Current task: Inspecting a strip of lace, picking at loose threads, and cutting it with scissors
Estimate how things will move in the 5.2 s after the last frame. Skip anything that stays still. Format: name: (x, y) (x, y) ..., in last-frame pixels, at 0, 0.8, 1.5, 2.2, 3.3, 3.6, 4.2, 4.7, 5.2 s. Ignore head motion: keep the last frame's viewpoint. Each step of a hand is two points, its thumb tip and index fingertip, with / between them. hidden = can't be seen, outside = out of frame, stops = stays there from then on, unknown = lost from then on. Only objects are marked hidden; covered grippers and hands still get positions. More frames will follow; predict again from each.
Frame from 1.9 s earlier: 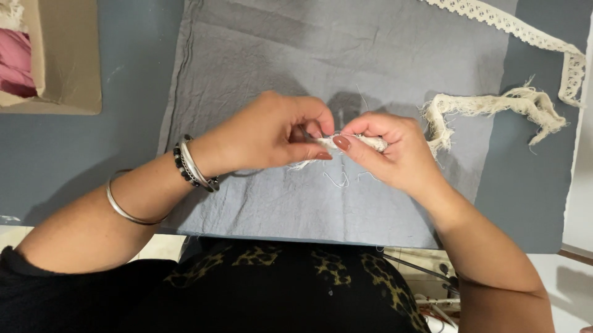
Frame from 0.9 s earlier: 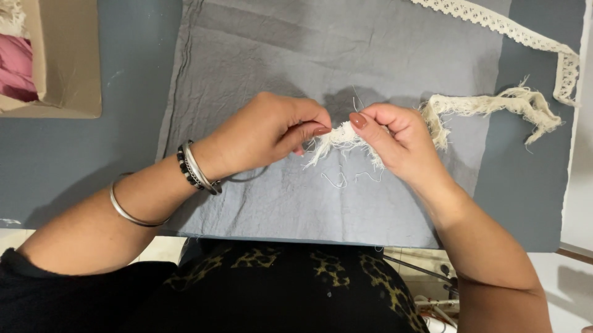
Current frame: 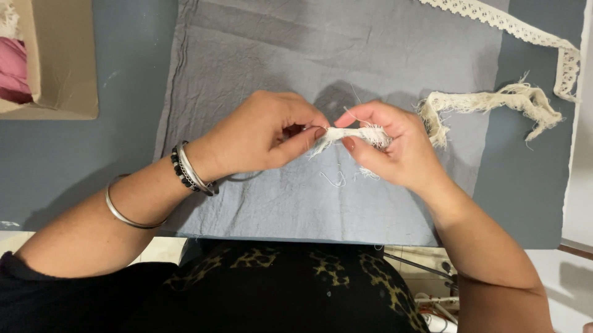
frayed cream fabric strip: (434, 125) (432, 127) (433, 124) (431, 127) (442, 126) (457, 134) (473, 186) (389, 192) (381, 124)
left hand: (321, 138)/(325, 139) (327, 134)/(328, 141) (324, 132)/(319, 147) (323, 133)/(320, 143) (318, 142)/(318, 136) (313, 125)/(315, 125) (290, 68)/(286, 85) (221, 31)/(200, 40) outside
right hand: (346, 138)/(341, 122) (343, 129)/(348, 147) (341, 142)/(337, 129) (347, 125)/(348, 147) (354, 118)/(354, 137) (362, 120)/(356, 139) (487, 194)/(466, 173) (448, 251)/(443, 216) (460, 216)/(447, 199)

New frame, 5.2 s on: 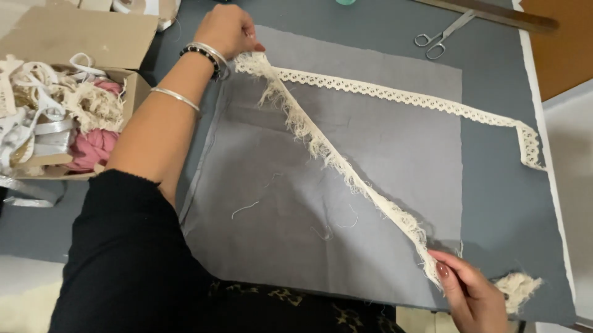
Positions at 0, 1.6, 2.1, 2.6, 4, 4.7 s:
frayed cream fabric strip: (363, 188) (359, 173) (363, 178) (359, 175) (356, 169) (354, 156)
right hand: (443, 272)/(431, 256) (434, 258)/(431, 243) (435, 259)/(433, 246) (436, 259)/(434, 247) (442, 260)/(446, 246) (493, 285)/(490, 276)

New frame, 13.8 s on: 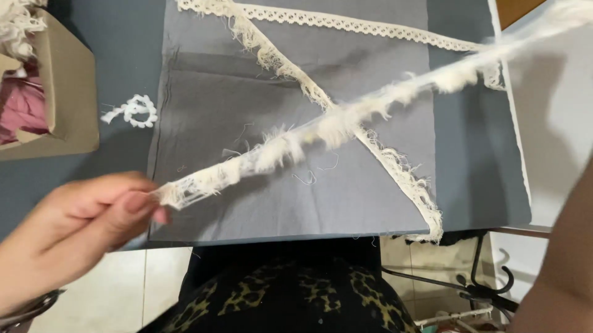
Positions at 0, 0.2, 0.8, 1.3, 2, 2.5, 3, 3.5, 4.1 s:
thin frayed cream fabric strip: (371, 106) (354, 108) (306, 91) (266, 106) (258, 108) hidden outside outside outside
small white pom-pom trim loop: (136, 111) (136, 111) (136, 111) (136, 111) (136, 111) (136, 111) (136, 111) (100, 191) (113, 164)
left hand: (146, 202)/(176, 225) (134, 225)/(147, 224) (152, 231)/(155, 227) (144, 242)/(143, 230) (144, 238)/(141, 236) (209, 220)/(184, 122) outside (30, 226)/(5, 200) (88, 202)/(101, 162)

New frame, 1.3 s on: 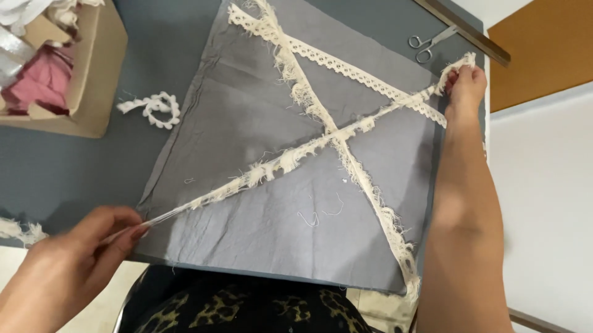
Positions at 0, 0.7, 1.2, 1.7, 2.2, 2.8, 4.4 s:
cream eyelet lace strip: (361, 77) (361, 77) (361, 77) (361, 77) (361, 77) (361, 77) (489, 57)
thin frayed cream fabric strip: (315, 145) (310, 146) hidden outside outside (14, 138) outside
small white pom-pom trim loop: (158, 108) (158, 108) (158, 108) (158, 108) (104, 177) (124, 151) hidden
left hand: (134, 242)/(135, 228) (136, 238)/(131, 235) (255, 250)/(259, 150) outside (38, 210)/(21, 176) (88, 188)/(119, 150) (350, 59)/outside
right hand: (464, 68)/(462, 65) (449, 73)/(455, 62) (464, 161)/(413, 146) (180, 117)/(170, 83) (131, 171)/(111, 170) (333, 124)/(325, 119) outside

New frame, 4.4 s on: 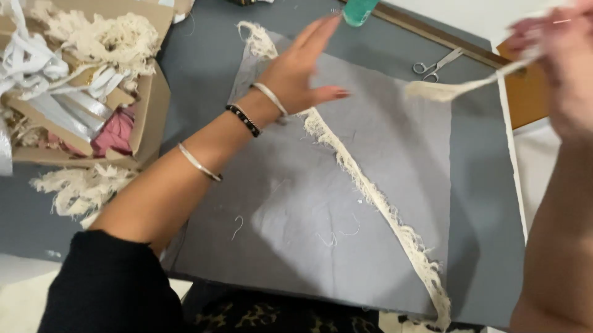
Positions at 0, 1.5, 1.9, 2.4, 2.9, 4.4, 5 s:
frayed cream fabric strip: (357, 174) (357, 174) (357, 174) (347, 156) (339, 151) (329, 158) (308, 235)
cream eyelet lace strip: (491, 78) (92, 185) (88, 168) (112, 186) stops
left hand: (347, 96)/(336, 18) (146, 225)/(164, 199) (167, 214)/(166, 182) (340, 138)/(348, 140) (329, 152)/(330, 147) (331, 147)/(323, 142) (203, 173)/(192, 173)
right hand: (558, 24)/(553, 21) (460, 264)/(454, 260) (460, 285)/(459, 275) (389, 241)/(388, 229) (353, 179)/(355, 168) (385, 189)/(377, 191) outside/(556, 324)

